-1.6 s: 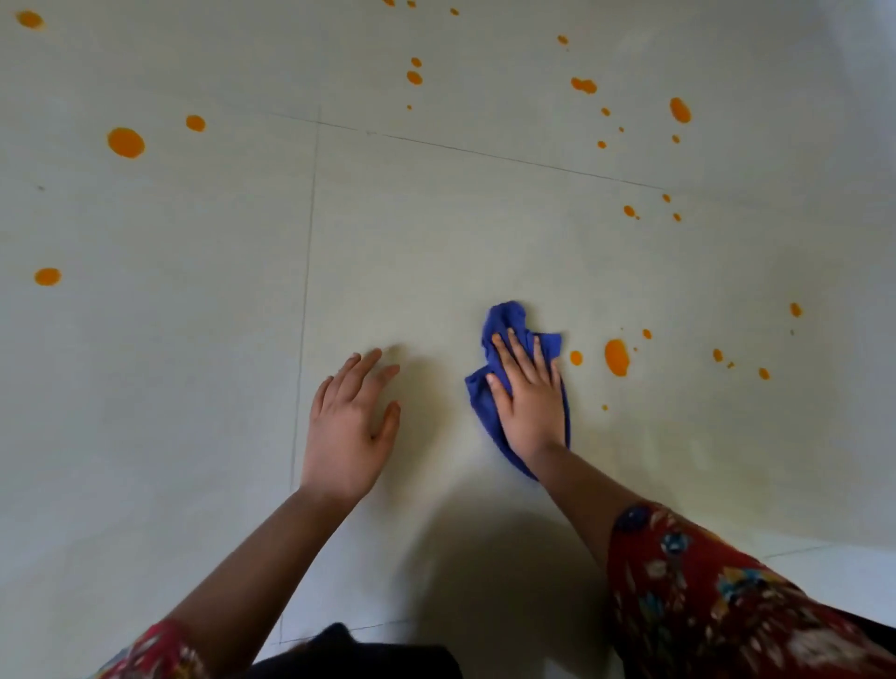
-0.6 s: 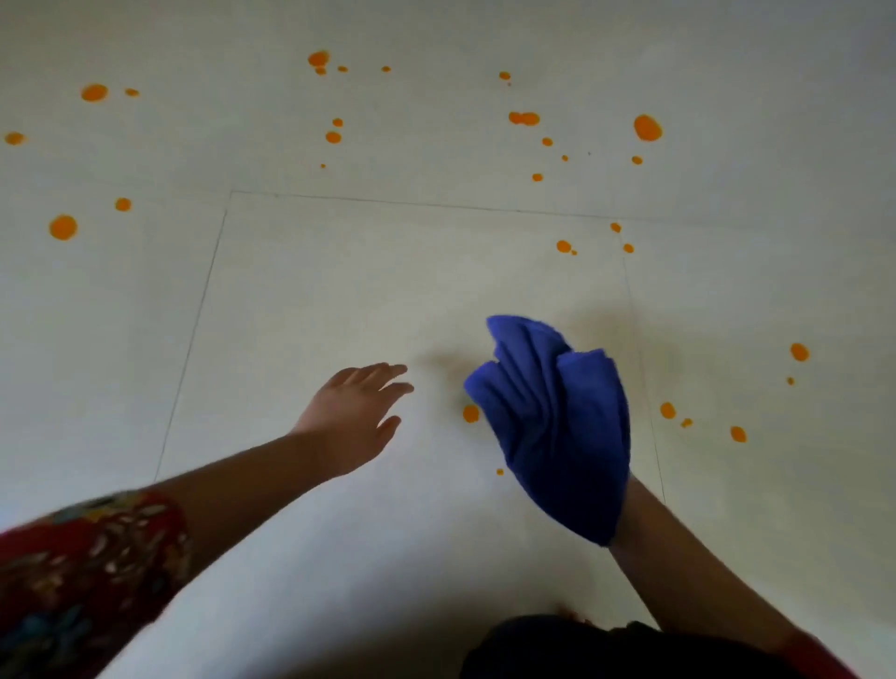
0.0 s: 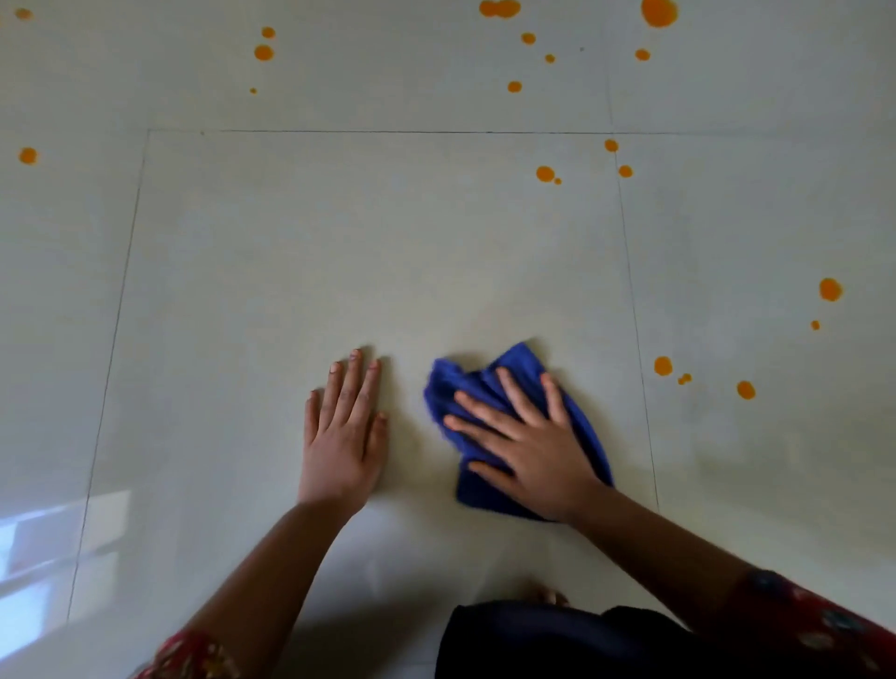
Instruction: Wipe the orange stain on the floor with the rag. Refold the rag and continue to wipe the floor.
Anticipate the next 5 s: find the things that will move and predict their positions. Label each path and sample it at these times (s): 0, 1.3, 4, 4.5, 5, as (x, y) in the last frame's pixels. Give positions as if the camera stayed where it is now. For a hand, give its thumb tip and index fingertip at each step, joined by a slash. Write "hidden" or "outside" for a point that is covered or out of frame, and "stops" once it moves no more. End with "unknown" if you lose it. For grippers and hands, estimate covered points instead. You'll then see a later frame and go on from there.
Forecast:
blue rag: (512, 431) (570, 399) (536, 364) (562, 392) (513, 349)
left hand: (380, 412)/(372, 360) (451, 412)/(460, 378) (427, 364)/(378, 317) (515, 280)/(524, 293) (424, 278)/(464, 244)
right hand: (467, 457)/(451, 410) (531, 396)/(528, 353) (631, 377)/(616, 366) (676, 352)/(612, 343) (585, 358)/(605, 297)

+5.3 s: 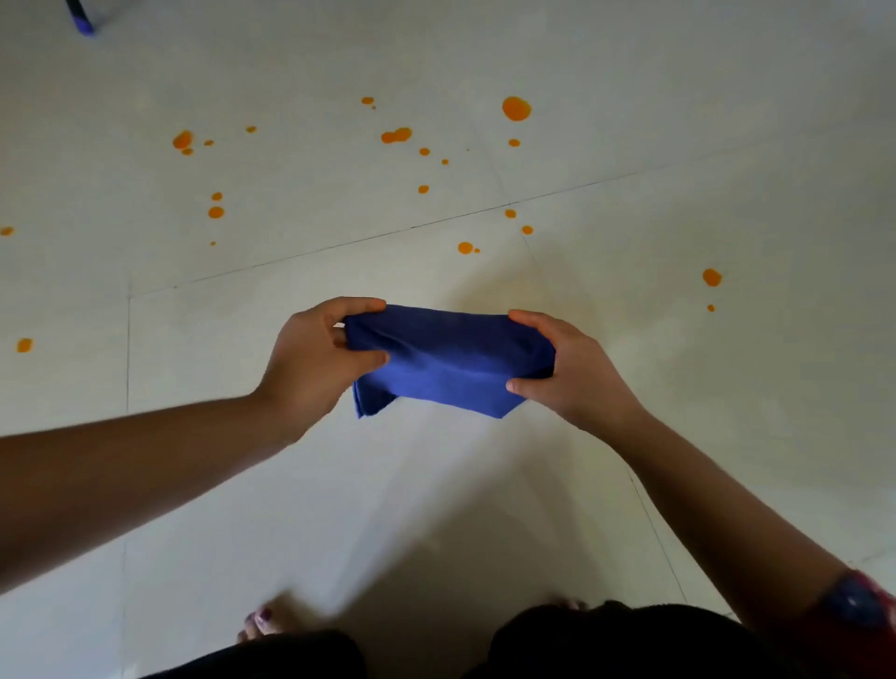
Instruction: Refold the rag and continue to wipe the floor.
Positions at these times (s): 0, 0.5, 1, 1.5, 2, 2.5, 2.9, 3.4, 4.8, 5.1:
blue rag: (448, 358) (438, 329) (527, 270) (735, 275) (683, 346) (664, 326) (749, 252) (729, 273) (619, 287) (564, 275)
left hand: (376, 357)/(384, 300) (363, 305)/(374, 298) (462, 278)/(461, 278) (661, 332)/(669, 315) (575, 323)/(565, 281) (566, 334)/(557, 293) (566, 333)/(558, 289) (566, 333)/(559, 289) (420, 271)/(405, 244) (422, 270)/(406, 243)
right hand: (513, 377)/(510, 308) (525, 323)/(510, 327) (611, 261)/(591, 251) (773, 235)/(814, 193) (654, 320)/(681, 302) (635, 317)/(648, 286) (728, 231)/(754, 215) (707, 253)/(724, 232) (590, 292)/(577, 253) (528, 279)/(517, 248)

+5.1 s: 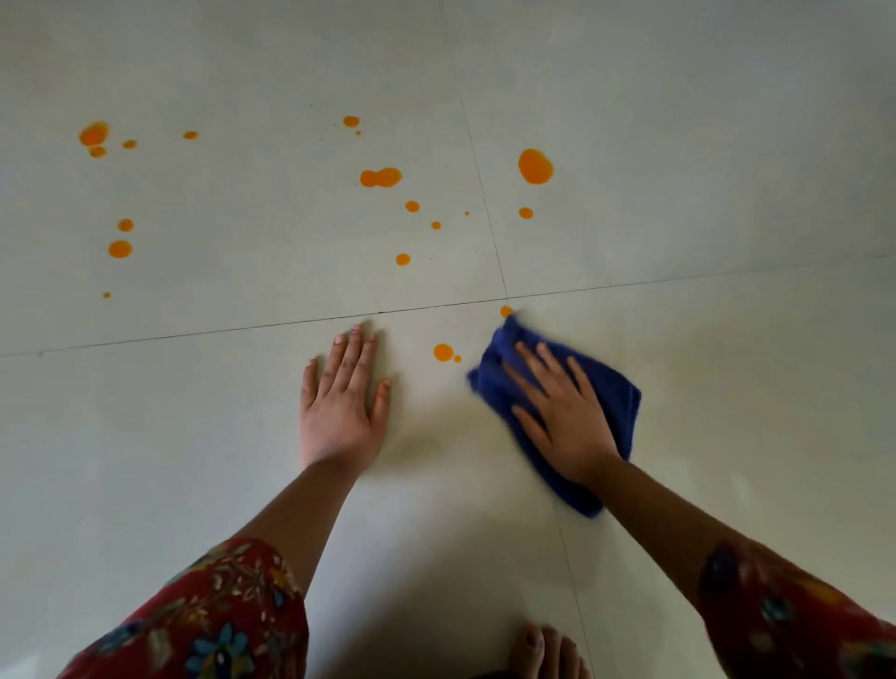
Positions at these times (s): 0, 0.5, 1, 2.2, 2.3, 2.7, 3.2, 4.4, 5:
blue rag: (560, 410) (521, 373) (495, 438) (428, 347) (382, 343) (336, 348) (218, 332) outside outside
left hand: (380, 381)/(367, 335) (380, 380)/(366, 333) (363, 386)/(362, 336) (244, 430)/(247, 359) (218, 433)/(221, 358) (115, 446)/(110, 375) (19, 430)/(38, 379) outside outside
right hand: (515, 405)/(508, 358) (485, 374)/(470, 340) (459, 452)/(426, 416) (383, 351)/(361, 311) (326, 342)/(311, 298) (290, 358)/(263, 310) (178, 337)/(170, 300) outside outside

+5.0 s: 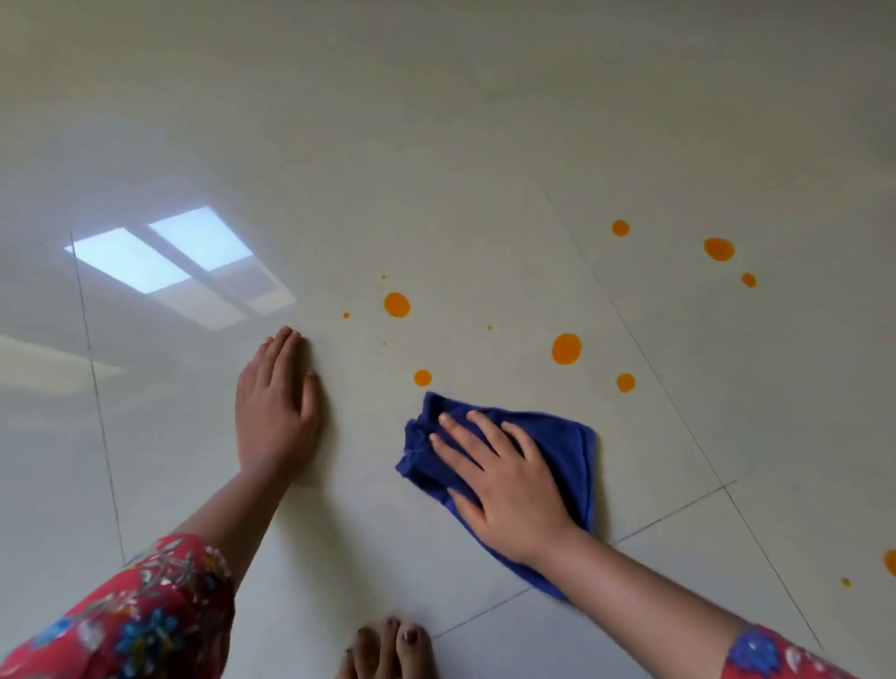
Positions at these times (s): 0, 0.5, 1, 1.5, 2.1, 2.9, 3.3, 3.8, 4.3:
blue rag: (507, 480) (449, 412) (399, 410) (430, 281) (405, 299) (350, 338) (467, 338) (504, 388) (582, 364)
left hand: (308, 376)/(295, 336) (309, 376)/(297, 335) (306, 383)/(298, 337) (296, 381)/(288, 333) (296, 384)/(291, 336) (295, 388)/(289, 343) (296, 389)/(293, 340) (412, 336)/(422, 294) (418, 335)/(429, 289)
right hand: (456, 483)/(442, 432) (422, 407)/(379, 380) (370, 411)/(332, 381) (394, 269)/(391, 233) (370, 292)/(362, 262) (305, 339)/(284, 305) (428, 324)/(435, 287) (473, 366)/(470, 328) (553, 340)/(560, 309)

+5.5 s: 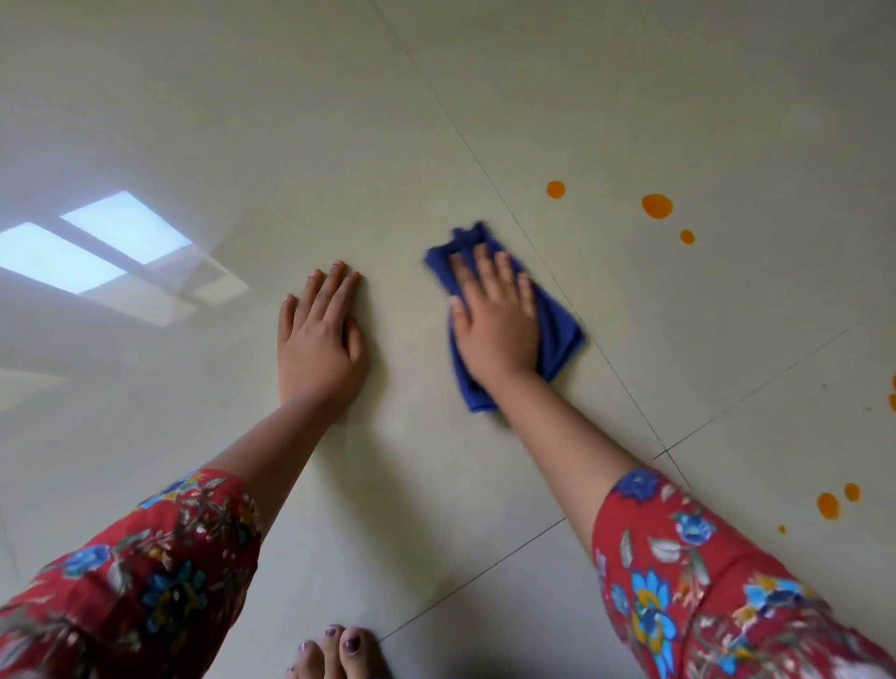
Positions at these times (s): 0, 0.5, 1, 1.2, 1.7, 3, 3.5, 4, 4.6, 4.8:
blue rag: (498, 319) (576, 321) (599, 250) (547, 256) (540, 256) (650, 283) (682, 308) (742, 283) (787, 291) (681, 312)
left hand: (346, 324)/(351, 272) (437, 275)/(440, 235) (475, 231)/(479, 188) (477, 230)/(480, 186) (469, 228)/(464, 175) (577, 241)/(585, 195) stops
right hand: (457, 302)/(463, 264) (534, 293)/(544, 259) (566, 221)/(584, 195) (508, 233)/(514, 202) (504, 230)/(505, 200) (618, 252)/(624, 227) (648, 277)/(651, 246) (710, 251)/(729, 232) (756, 256)/(775, 243) (648, 286)/(642, 255)

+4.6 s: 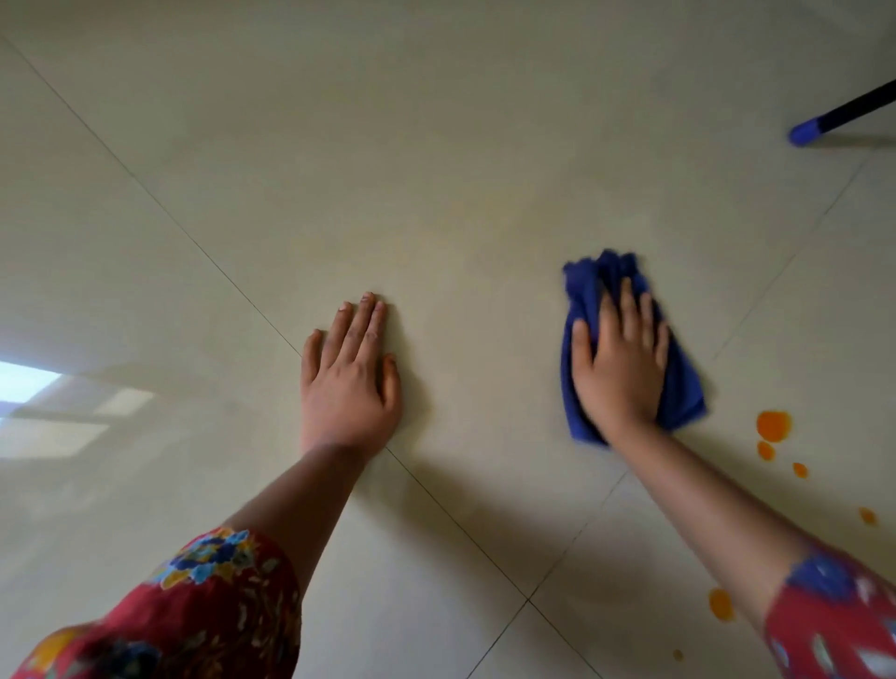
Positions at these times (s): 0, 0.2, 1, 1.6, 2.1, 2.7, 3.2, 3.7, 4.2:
blue rag: (626, 351) (515, 413) (518, 425) (549, 582) outside outside outside outside outside
left hand: (385, 360)/(376, 301) (383, 358)/(375, 302) (385, 359)/(376, 304) (390, 386)/(387, 343) (547, 624)/(532, 538) (533, 611)/(532, 538) (533, 611)/(532, 538) (553, 604)/(539, 529) (656, 601)/(638, 506)
right hand: (582, 322)/(604, 296) (471, 392)/(462, 351) (480, 407)/(468, 366) (500, 570)/(482, 519) outside/(568, 628) outside/(657, 635) outside/(635, 658) outside/(670, 666) outside/(697, 648)

